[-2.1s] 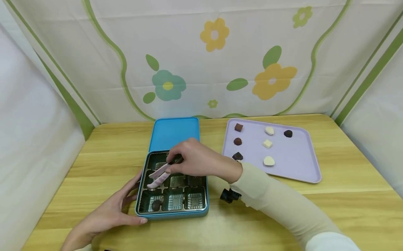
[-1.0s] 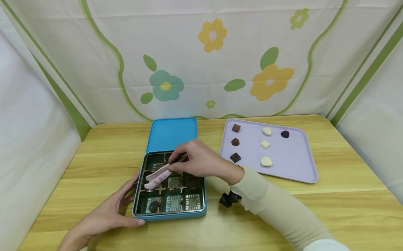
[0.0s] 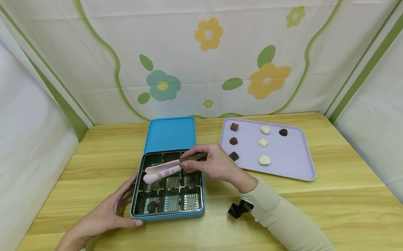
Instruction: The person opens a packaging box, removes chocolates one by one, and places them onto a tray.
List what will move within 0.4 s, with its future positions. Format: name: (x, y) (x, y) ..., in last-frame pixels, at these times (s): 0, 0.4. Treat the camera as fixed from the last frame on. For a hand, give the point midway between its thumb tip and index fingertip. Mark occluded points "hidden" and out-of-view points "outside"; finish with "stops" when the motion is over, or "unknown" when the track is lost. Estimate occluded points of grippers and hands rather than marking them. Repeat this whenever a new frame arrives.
pink-tipped tongs: (173, 167) (182, 161)
white chocolate: (149, 176) (156, 168)
right hand: (182, 164) (192, 157)

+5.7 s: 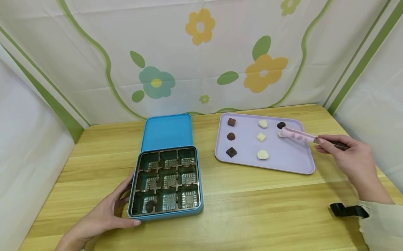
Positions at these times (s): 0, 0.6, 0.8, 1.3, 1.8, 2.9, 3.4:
pink-tipped tongs: (310, 138) (308, 138) (306, 138) (306, 140) (312, 143) (275, 144) (212, 157)
right hand: (320, 139) (319, 139) (318, 140) (316, 141) (323, 143) (289, 144) (222, 156)

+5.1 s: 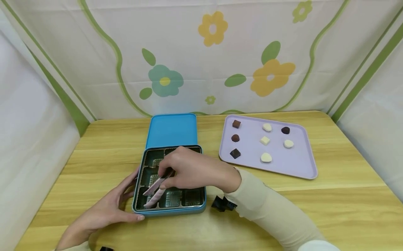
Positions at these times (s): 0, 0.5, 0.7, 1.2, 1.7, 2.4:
pink-tipped tongs: (160, 186) (158, 189) (159, 188) (164, 185) (170, 180) (205, 161)
round dark chocolate: (153, 204) (152, 203) (151, 203) (150, 201) (150, 197) (180, 174)
right hand: (159, 186) (155, 188) (158, 186) (168, 183) (179, 175) (216, 158)

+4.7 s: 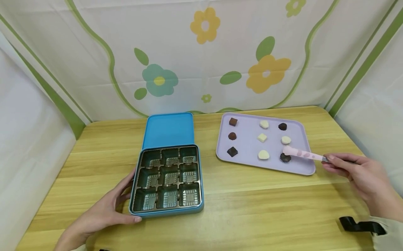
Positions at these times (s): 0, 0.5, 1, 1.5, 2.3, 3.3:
pink-tipped tongs: (316, 157) (320, 156) (322, 148) (294, 148) (266, 172) (267, 179)
right hand: (334, 157) (337, 156) (337, 149) (308, 149) (272, 176) (274, 186)

